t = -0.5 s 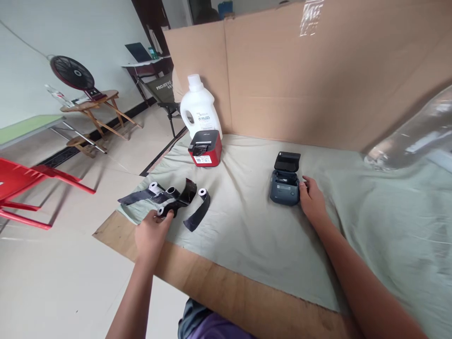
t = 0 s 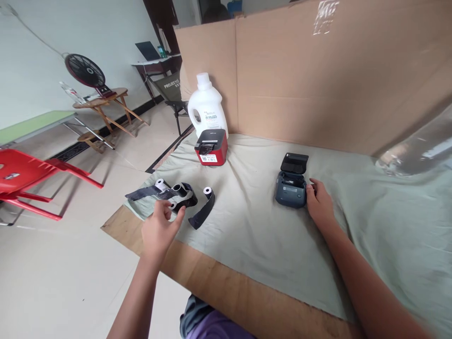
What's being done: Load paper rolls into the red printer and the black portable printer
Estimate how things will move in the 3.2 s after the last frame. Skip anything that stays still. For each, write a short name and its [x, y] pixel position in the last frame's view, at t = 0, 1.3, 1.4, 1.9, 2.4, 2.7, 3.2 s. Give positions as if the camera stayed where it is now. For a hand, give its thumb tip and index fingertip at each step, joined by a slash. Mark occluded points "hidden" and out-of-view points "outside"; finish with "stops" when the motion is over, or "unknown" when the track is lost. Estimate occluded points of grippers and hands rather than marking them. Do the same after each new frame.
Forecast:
black portable printer: [292, 186] [298, 179] [297, 180] [293, 183] [295, 184] [294, 186] [292, 186]
black paper roll with short tail: [208, 197] [309, 177] [306, 177] [301, 177] [310, 181] stops
left hand: [183, 206]/[171, 205] [291, 204]/[281, 182] [293, 206]/[284, 184] [290, 202]/[285, 186] [290, 203]/[286, 195] [289, 207]/[284, 205] [284, 195]/[278, 198]
right hand: [308, 185]/[308, 179] [302, 174]/[297, 173] [300, 175]/[294, 173] [295, 179]/[292, 176] [301, 165]/[306, 153] [300, 177]/[298, 175] [294, 181]/[295, 173]

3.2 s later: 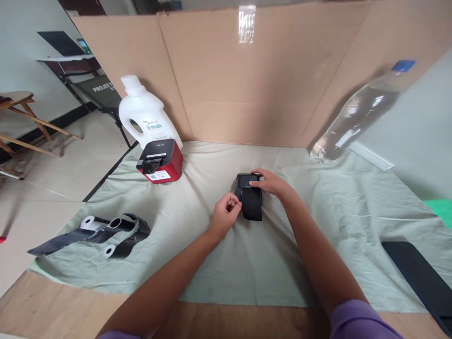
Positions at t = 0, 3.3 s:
black portable printer: [248, 190] [363, 185]
red printer with black lid: [161, 161] [248, 195]
left hand: [241, 202]/[237, 205] [235, 216]/[228, 189]
right hand: [251, 183]/[251, 175] [249, 220]/[271, 192]

